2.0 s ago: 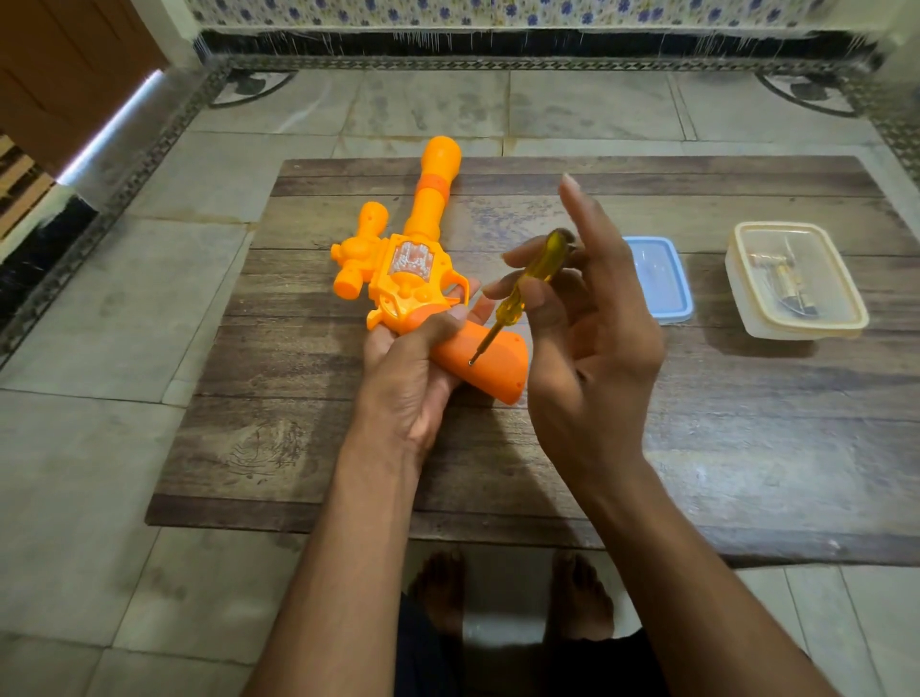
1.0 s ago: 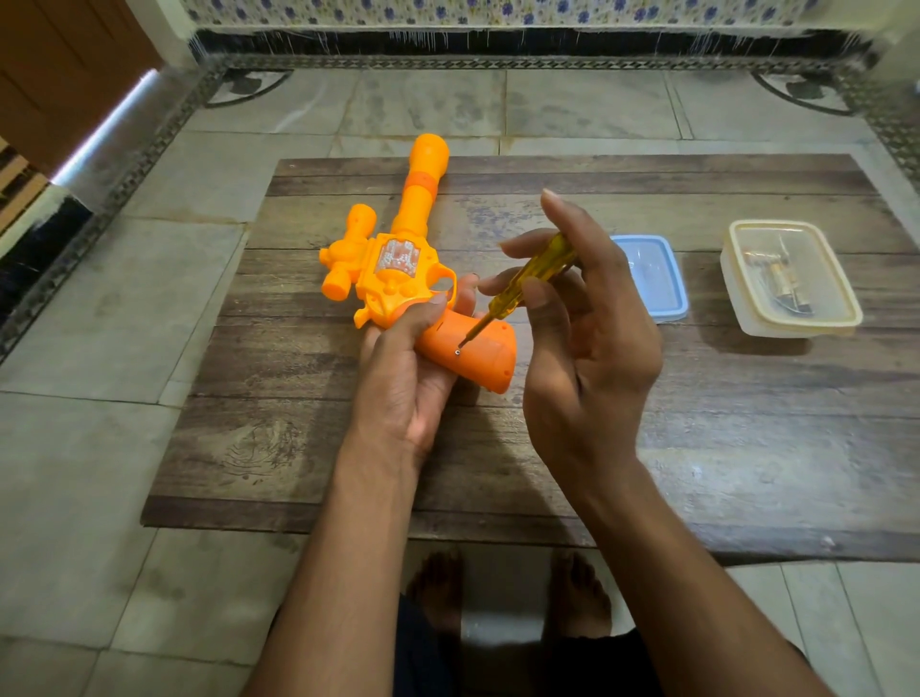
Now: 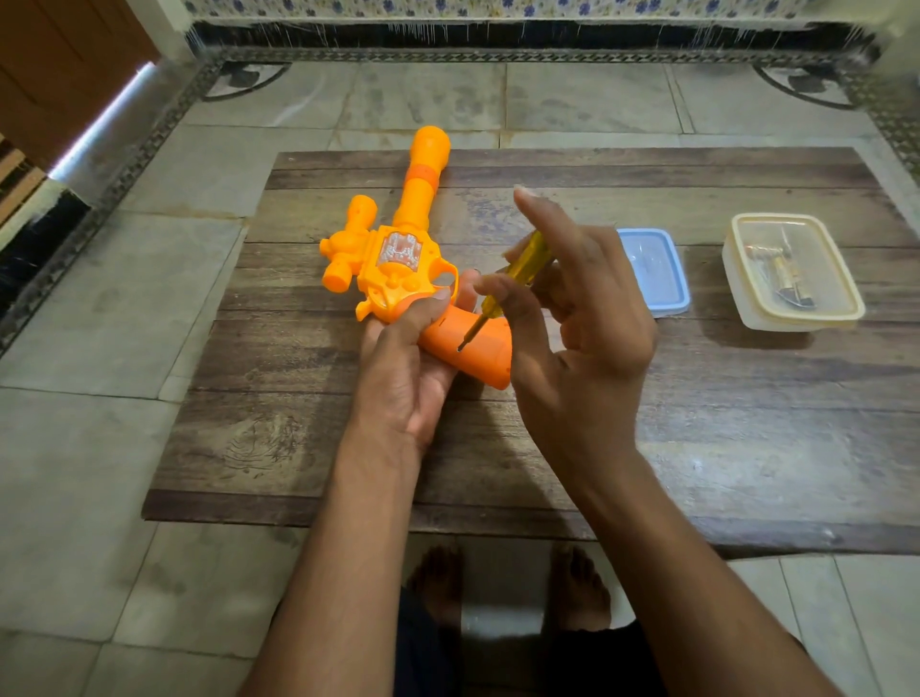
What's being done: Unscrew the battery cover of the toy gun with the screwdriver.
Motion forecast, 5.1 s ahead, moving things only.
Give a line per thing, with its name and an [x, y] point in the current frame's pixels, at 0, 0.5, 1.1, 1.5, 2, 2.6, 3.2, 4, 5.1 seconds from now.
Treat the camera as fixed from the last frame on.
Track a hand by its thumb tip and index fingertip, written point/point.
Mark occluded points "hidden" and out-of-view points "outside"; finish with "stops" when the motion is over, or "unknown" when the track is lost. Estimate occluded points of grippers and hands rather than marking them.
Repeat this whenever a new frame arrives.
orange toy gun: [401, 264] [402, 263] [401, 264] [402, 264] [401, 263] [395, 264] [381, 265] [478, 225] [405, 215]
yellow screwdriver: [509, 285] [507, 284] [512, 285] [511, 284] [515, 285] [548, 269] [513, 263] hidden [473, 264]
orange battery cover: [474, 342] [475, 341] [474, 341] [476, 340] [476, 339] [468, 340] [458, 341] hidden [444, 316]
small metal screw: [460, 349] [463, 350] [462, 348] [462, 347] [461, 347] [452, 346] [442, 347] hidden hidden
left hand: [453, 303]/[435, 274] [456, 301]/[435, 270] [456, 300]/[441, 275] [455, 303]/[440, 272] [455, 300]/[440, 273] [446, 294]/[423, 265] [434, 296]/[410, 261] [516, 282]/[460, 208] [419, 264]/[422, 241]
right hand: [508, 266]/[539, 199] [500, 268]/[537, 197] [506, 286]/[533, 213] [514, 271]/[533, 203] [528, 273]/[556, 201] [549, 270]/[569, 271] [533, 314]/[522, 310] [497, 317]/[468, 318] [567, 378]/[544, 337]

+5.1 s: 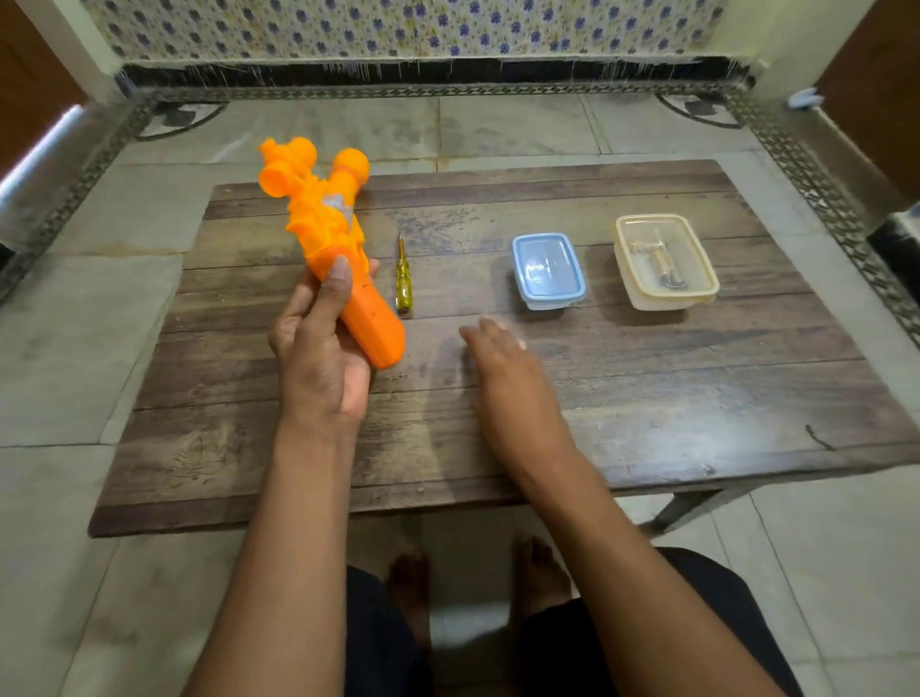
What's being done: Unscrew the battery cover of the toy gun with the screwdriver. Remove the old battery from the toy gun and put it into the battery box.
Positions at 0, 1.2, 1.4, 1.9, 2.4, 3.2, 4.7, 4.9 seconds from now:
orange toy gun: [329, 230] [305, 256] [310, 261] stops
orange battery cover: [374, 316] [358, 328] [362, 329] [368, 335] [364, 333] [363, 322] [507, 358] [500, 367]
left hand: [346, 271]/[348, 252] [320, 299]/[325, 277] [335, 307]/[334, 278] [373, 309]/[344, 285] [355, 298]/[344, 277] [299, 286]/[340, 268] [298, 288]/[331, 274] [300, 285]/[333, 272]
right hand: [489, 363]/[468, 330] [408, 312]/[404, 304] [377, 335]/[380, 321] [379, 378]/[377, 306] [381, 367]/[384, 302] [378, 332]/[379, 320] [520, 349]/[537, 355] [527, 376]/[540, 371]

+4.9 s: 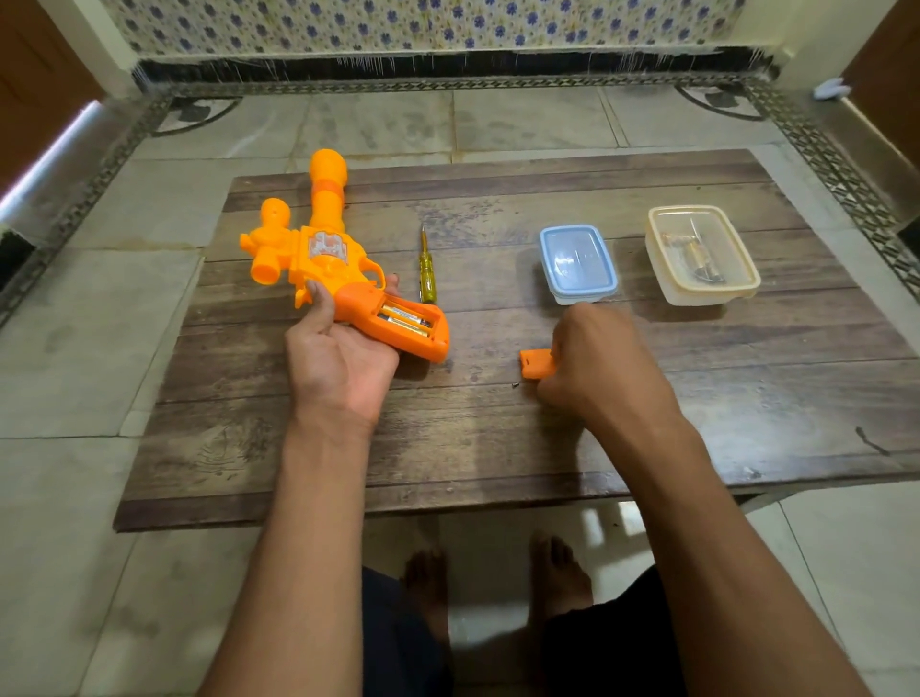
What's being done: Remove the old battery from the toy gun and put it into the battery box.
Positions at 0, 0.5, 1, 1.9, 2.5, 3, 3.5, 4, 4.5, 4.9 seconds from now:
orange toy gun: [329, 259] [302, 267] [295, 275] [317, 269] [324, 271] stops
yellow screwdriver: [427, 267] [427, 267] [415, 278] [408, 278] [392, 282] [391, 279] [391, 284] [366, 269] [340, 238] [353, 232]
AA battery: [407, 315] [371, 322] [364, 334] [388, 336] stops
AA battery: [405, 326] [364, 332] [356, 346] [376, 346] stops
left hand: [324, 278]/[357, 265] [276, 290]/[331, 269] [261, 302]/[322, 278] [283, 298]/[349, 280] [291, 295]/[359, 286] [294, 296]/[353, 288] [292, 295]/[353, 287] [297, 294]/[371, 286] stops
right hand: [558, 373]/[574, 368] [500, 321]/[500, 305] [426, 312]/[435, 313] [433, 262]/[437, 226] [406, 266]/[424, 245] [405, 266]/[425, 244] [401, 266]/[429, 252] [351, 257]/[382, 239] [307, 214]/[336, 192] [322, 193]/[341, 173]

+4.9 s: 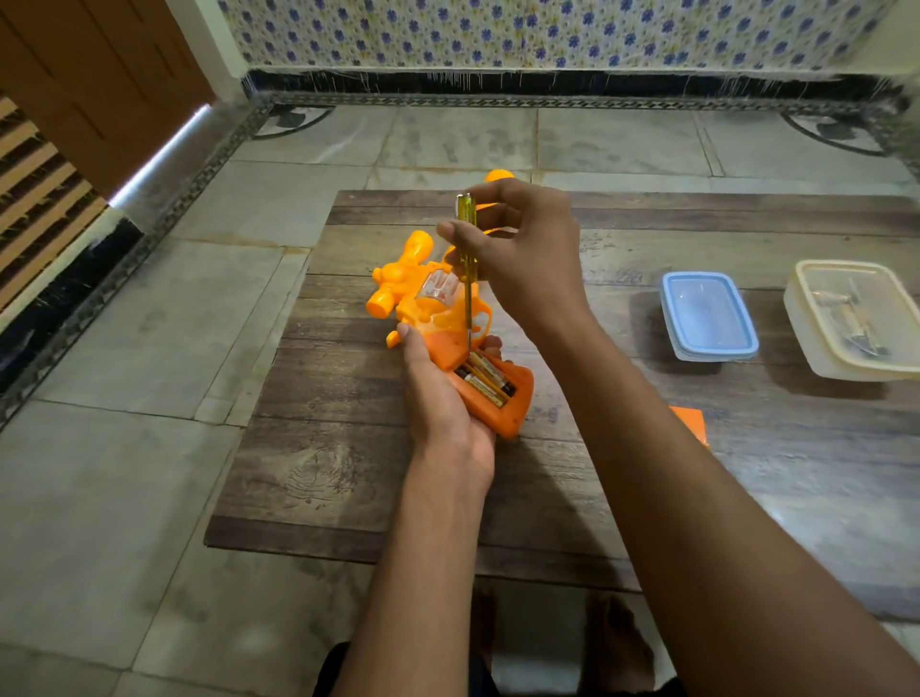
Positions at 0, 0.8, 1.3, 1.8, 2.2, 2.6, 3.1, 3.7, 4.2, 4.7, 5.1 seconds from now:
yellow screwdriver: [467, 263] [526, 276] [472, 298] [465, 292] [467, 274] [507, 243] [513, 329] [604, 331] stops
left hand: [401, 324]/[470, 320] [406, 321]/[466, 327] [415, 318]/[479, 313] [414, 320]/[477, 309] [423, 319]/[482, 308] [412, 319]/[482, 316] stops
right hand: [448, 223]/[467, 202] [543, 233]/[564, 213] [469, 262]/[470, 231] [453, 283]/[453, 228] [471, 268]/[455, 184] [508, 231]/[524, 164] [492, 358]/[505, 338] [610, 347]/[612, 346] [617, 344]/[625, 343] [630, 343]/[614, 341] [623, 341]/[608, 337]

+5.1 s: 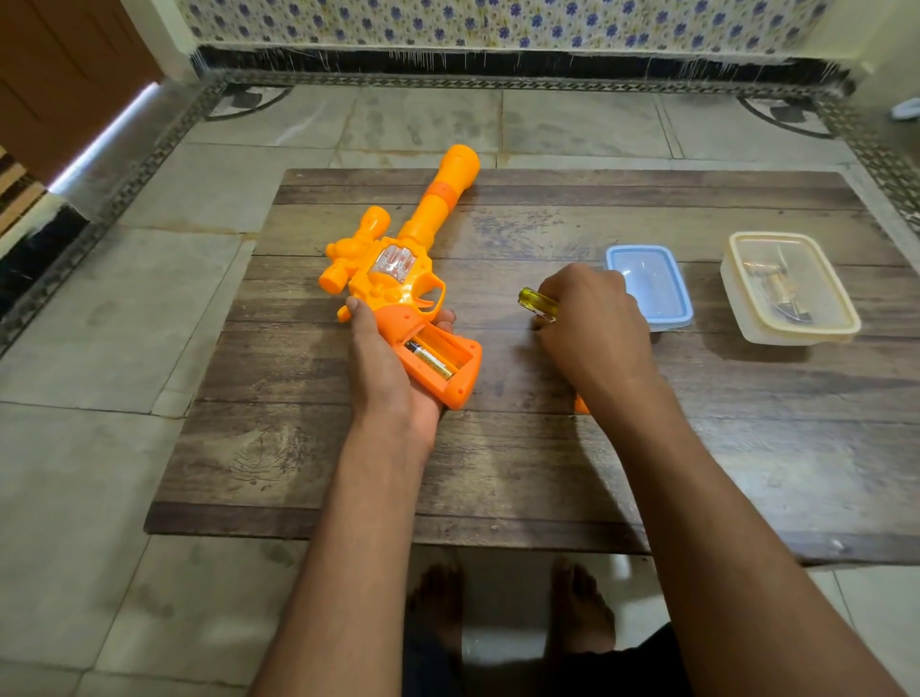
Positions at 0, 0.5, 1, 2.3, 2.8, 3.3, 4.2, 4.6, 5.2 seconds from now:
yellow screwdriver: [542, 305] [541, 298] [522, 269] [478, 293] [533, 330] [545, 286] [584, 312] [572, 320] [542, 303]
AA battery: [430, 359] [430, 358] [429, 358] [426, 353] [431, 351] [438, 351] [557, 317] [561, 322] [565, 322]
right hand: [567, 314]/[553, 310] [561, 311]/[551, 312] [510, 278]/[505, 270] [459, 299]/[476, 245] [522, 316]/[571, 300] [541, 277]/[545, 215] [572, 318]/[578, 319] [599, 333]/[586, 329] [566, 319]/[549, 305]

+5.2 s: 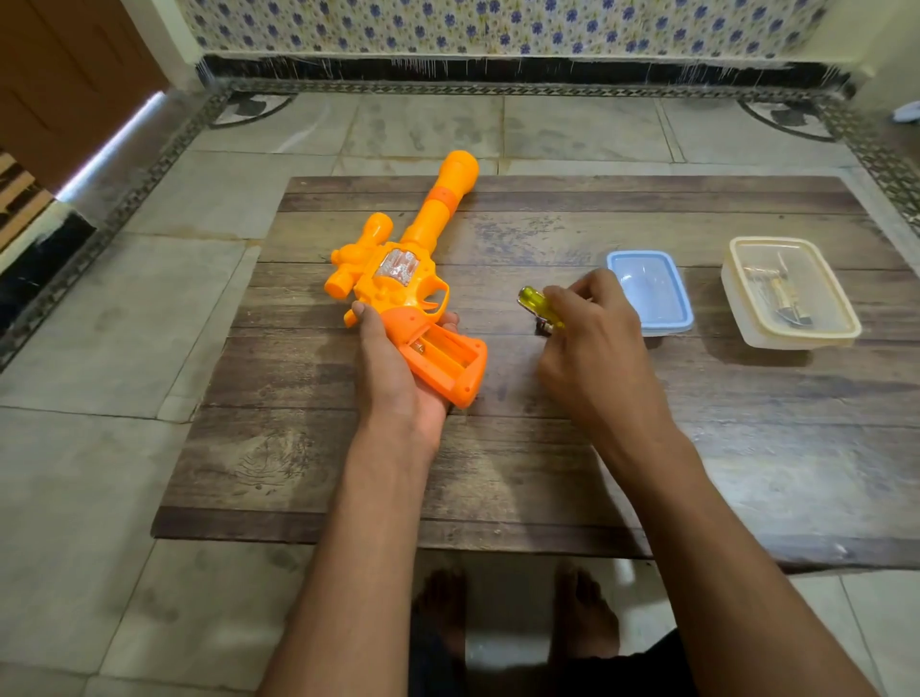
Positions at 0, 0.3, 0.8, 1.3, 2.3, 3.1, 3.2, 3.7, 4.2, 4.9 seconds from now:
orange toy gun: [398, 279] [399, 268] [403, 261] [386, 265] [414, 217] [445, 217] [432, 218] [361, 257] [367, 303] [381, 306]
yellow screwdriver: [543, 309] [515, 300] [511, 303] [480, 265] [494, 276] stops
AA battery: hidden hidden [433, 354] [420, 353] hidden [461, 340] [463, 329] [538, 335] [545, 339] [551, 316]
left hand: [359, 302]/[425, 298] [350, 290]/[415, 297] [357, 281]/[395, 282] [337, 293]/[408, 287] [417, 259]/[415, 251] [456, 265]/[414, 234] [437, 257]/[409, 231] [369, 291]/[340, 300] [412, 318]/[378, 348] [424, 338]/[372, 335]
right hand: [567, 325]/[550, 310] [518, 318]/[515, 306] [511, 310]/[506, 277] [486, 268]/[498, 261] [473, 314]/[448, 332] [464, 334]/[449, 320] [459, 342]/[448, 326] [547, 338]/[547, 336] [576, 327]/[560, 327] [544, 334]/[553, 300]

